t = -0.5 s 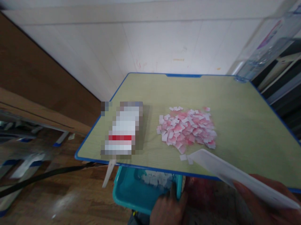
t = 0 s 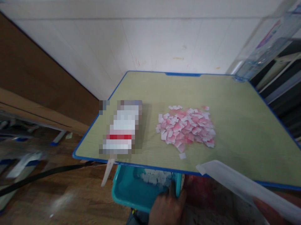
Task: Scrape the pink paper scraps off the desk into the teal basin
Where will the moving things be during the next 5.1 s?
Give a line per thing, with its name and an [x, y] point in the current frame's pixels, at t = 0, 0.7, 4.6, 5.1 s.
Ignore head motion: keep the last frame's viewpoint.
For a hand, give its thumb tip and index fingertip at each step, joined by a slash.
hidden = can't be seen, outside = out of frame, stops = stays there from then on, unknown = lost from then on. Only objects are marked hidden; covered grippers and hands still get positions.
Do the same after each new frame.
white plastic scraper: hidden [196, 176] hidden [244, 167]
left hand: [177, 211]/[183, 195] [180, 205]/[183, 193] [178, 209]/[183, 189] [177, 206]/[184, 180]

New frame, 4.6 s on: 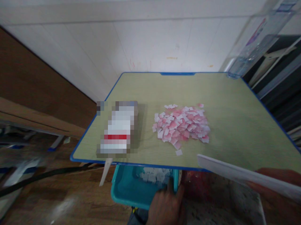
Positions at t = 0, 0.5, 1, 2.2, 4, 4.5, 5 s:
white plastic scraper: hidden [238, 160] [252, 166] [210, 157] [223, 168] [239, 164] [253, 161]
small white paper scrap: [179, 153] [179, 153] [179, 153] [172, 157] hidden hidden hidden
left hand: [177, 205]/[182, 186] [176, 203]/[182, 177] [179, 199]/[182, 183] outside/[182, 202] outside/[182, 204] outside/[182, 203] outside/[182, 201]

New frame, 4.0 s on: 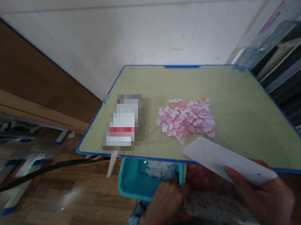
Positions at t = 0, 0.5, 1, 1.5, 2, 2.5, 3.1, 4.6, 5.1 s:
white plastic scraper: [229, 162] [245, 158] [259, 155] [261, 162] [264, 168] [262, 147] [227, 136] hidden [257, 164]
left hand: [190, 220]/[185, 195] [190, 219]/[185, 194] [186, 218]/[185, 192] [183, 220]/[183, 192] [184, 219]/[184, 192] [185, 220]/[183, 192] [185, 221]/[184, 192] [186, 221]/[184, 193] [189, 221]/[184, 192]

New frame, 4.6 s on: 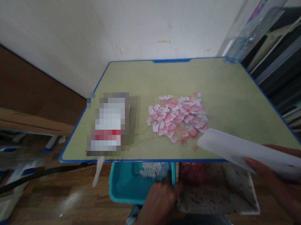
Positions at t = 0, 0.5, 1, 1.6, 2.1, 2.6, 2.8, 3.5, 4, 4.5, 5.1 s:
white plastic scraper: hidden [248, 156] [246, 168] [237, 153] [249, 156] [245, 149] [249, 153] [248, 159] [245, 159] [248, 161] [251, 163]
left hand: [183, 217]/[180, 189] [186, 216]/[180, 189] [184, 217]/[180, 189] [180, 217]/[179, 190] [180, 214]/[177, 191] [179, 212]/[178, 190] [180, 210]/[177, 190] [181, 211]/[177, 189] [180, 213]/[177, 190] stops

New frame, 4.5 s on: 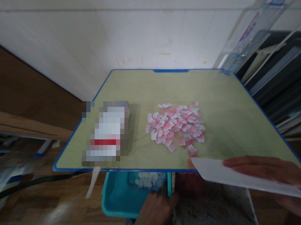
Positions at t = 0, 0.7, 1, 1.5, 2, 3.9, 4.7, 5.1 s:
white plastic scraper: [244, 173] [248, 175] [247, 169] [246, 168] [244, 173] [249, 165] [228, 159] [239, 167]

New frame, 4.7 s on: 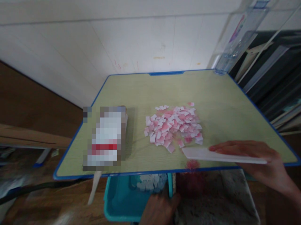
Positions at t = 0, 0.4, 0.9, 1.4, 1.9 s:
white plastic scraper: [224, 156] [235, 163] [234, 166] [244, 171] [248, 171]
right hand: [234, 166]/[221, 157] [242, 171]/[227, 163] [247, 173]/[230, 165] [259, 180]/[236, 169] [265, 182]/[241, 171]

